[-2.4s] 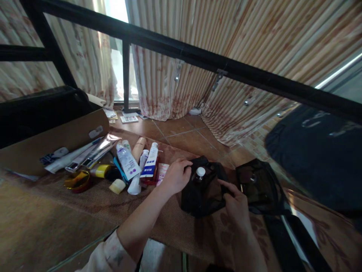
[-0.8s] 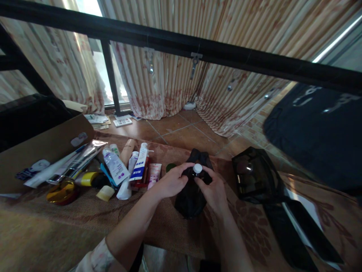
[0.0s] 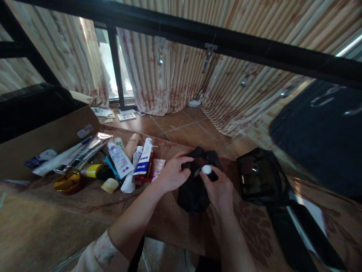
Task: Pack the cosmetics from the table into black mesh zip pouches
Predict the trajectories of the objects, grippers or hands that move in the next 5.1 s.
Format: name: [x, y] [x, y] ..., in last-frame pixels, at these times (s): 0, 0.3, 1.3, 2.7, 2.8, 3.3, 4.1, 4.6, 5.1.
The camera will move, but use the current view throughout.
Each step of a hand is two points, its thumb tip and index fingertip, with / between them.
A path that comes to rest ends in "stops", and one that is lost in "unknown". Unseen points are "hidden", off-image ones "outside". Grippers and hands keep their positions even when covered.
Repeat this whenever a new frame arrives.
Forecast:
black mesh zip pouch: [196, 183] [197, 186] [198, 182] [198, 180] [197, 183] [198, 182] [197, 183] [196, 190] [197, 183]
small jar with green lid: [175, 165] [175, 165] [175, 165] [175, 165] [175, 165] [176, 167] [196, 156] [221, 181] [194, 177]
white tube with blue label: [144, 158] [144, 158] [144, 146] [145, 147] [144, 148] [143, 155] stops
left hand: [186, 170]/[196, 161] [202, 176]/[207, 167] [150, 153]/[148, 153] [159, 158]/[154, 153] [160, 155]/[157, 149] [177, 173]/[181, 159] [191, 161]/[194, 150] [216, 188]/[227, 170] [193, 187]/[200, 175]
right hand: [203, 172]/[206, 167] [202, 172]/[205, 167] [207, 169]/[209, 167] [210, 169]/[209, 166] [210, 169]/[209, 167] [209, 169]/[208, 167] [210, 169]/[208, 165] [209, 176]/[207, 168] [217, 178]/[210, 168]

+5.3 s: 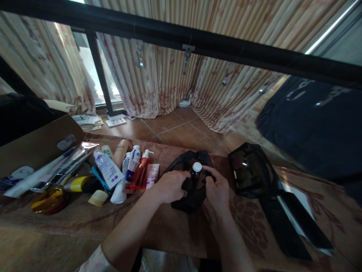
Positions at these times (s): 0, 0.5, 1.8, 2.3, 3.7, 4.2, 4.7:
black mesh zip pouch: [191, 184] [191, 184] [186, 185] [184, 186] stops
dark bottle with white cap: [196, 171] [196, 171] [195, 172] [195, 180] [191, 183] stops
left hand: [184, 192]/[192, 182] [193, 181]/[198, 176] [186, 176]/[190, 160] [185, 173]/[189, 160] [159, 161]/[161, 162] [161, 176]/[161, 170] [161, 185]/[166, 171]
right hand: [209, 177]/[202, 168] [207, 176]/[201, 168] [192, 171]/[194, 166] [192, 180]/[193, 175] [219, 169]/[217, 166] unknown

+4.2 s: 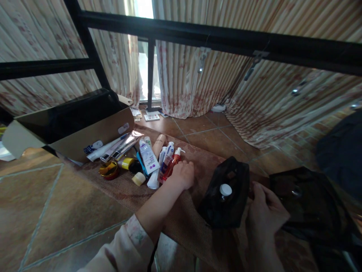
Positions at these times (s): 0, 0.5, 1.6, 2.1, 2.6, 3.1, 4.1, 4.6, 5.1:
pink and white tube: hidden hidden [195, 163] [204, 161] [204, 182] [213, 182] [227, 179] stops
left hand: [191, 175]/[191, 169] [189, 184]/[196, 172] [191, 171]/[195, 153] [203, 150]/[201, 149] [222, 172]/[225, 160] [223, 170]/[228, 160] [219, 182]/[229, 171] [223, 184]/[229, 171] [222, 180]/[228, 172]

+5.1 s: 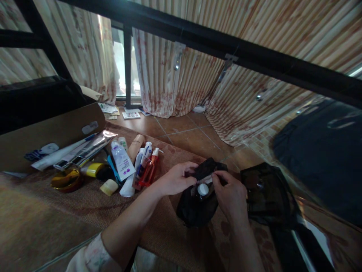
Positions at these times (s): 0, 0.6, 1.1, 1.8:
left hand: [199, 182]/[205, 173] [200, 182]/[205, 174] [203, 183]/[204, 173] [186, 161]/[187, 158]
right hand: [213, 174]/[211, 176] [217, 175]/[215, 173] [216, 171]/[216, 172] [231, 171]/[229, 171]

